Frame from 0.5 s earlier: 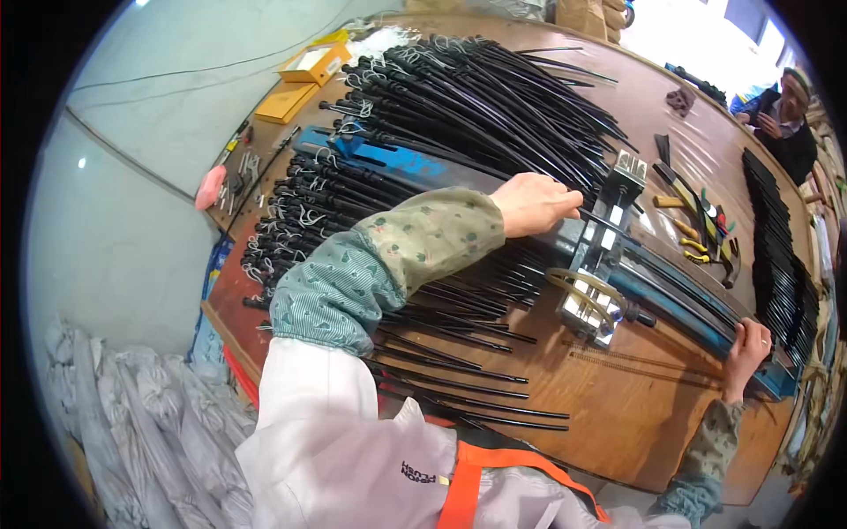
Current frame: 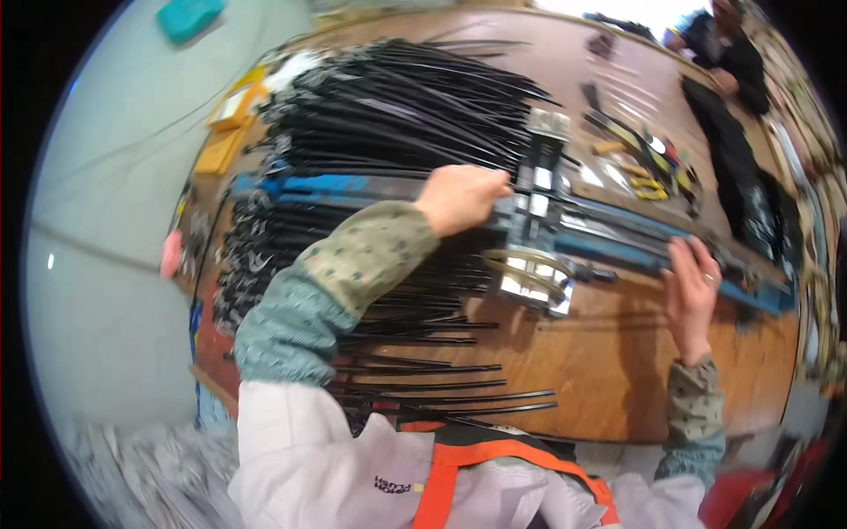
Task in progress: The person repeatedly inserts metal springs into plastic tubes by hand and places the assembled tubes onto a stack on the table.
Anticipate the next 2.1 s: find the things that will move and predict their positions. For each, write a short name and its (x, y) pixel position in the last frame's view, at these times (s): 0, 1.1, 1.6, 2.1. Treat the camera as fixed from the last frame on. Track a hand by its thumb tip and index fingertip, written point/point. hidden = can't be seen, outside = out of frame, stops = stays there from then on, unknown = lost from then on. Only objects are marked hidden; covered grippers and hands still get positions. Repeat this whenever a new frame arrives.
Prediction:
black plastic tube with cord loop: (426, 177) (416, 134) hidden hidden
black plastic tube with cord loop: (443, 411) (443, 411) (411, 401) (446, 403)
left hand: (505, 192)/(492, 190) (447, 140)/(453, 132) (490, 405)/(486, 398) (485, 400)/(500, 382)
right hand: (672, 271)/(672, 251) (578, 347)/(578, 334) (564, 370)/(557, 352) (560, 386)/(554, 365)

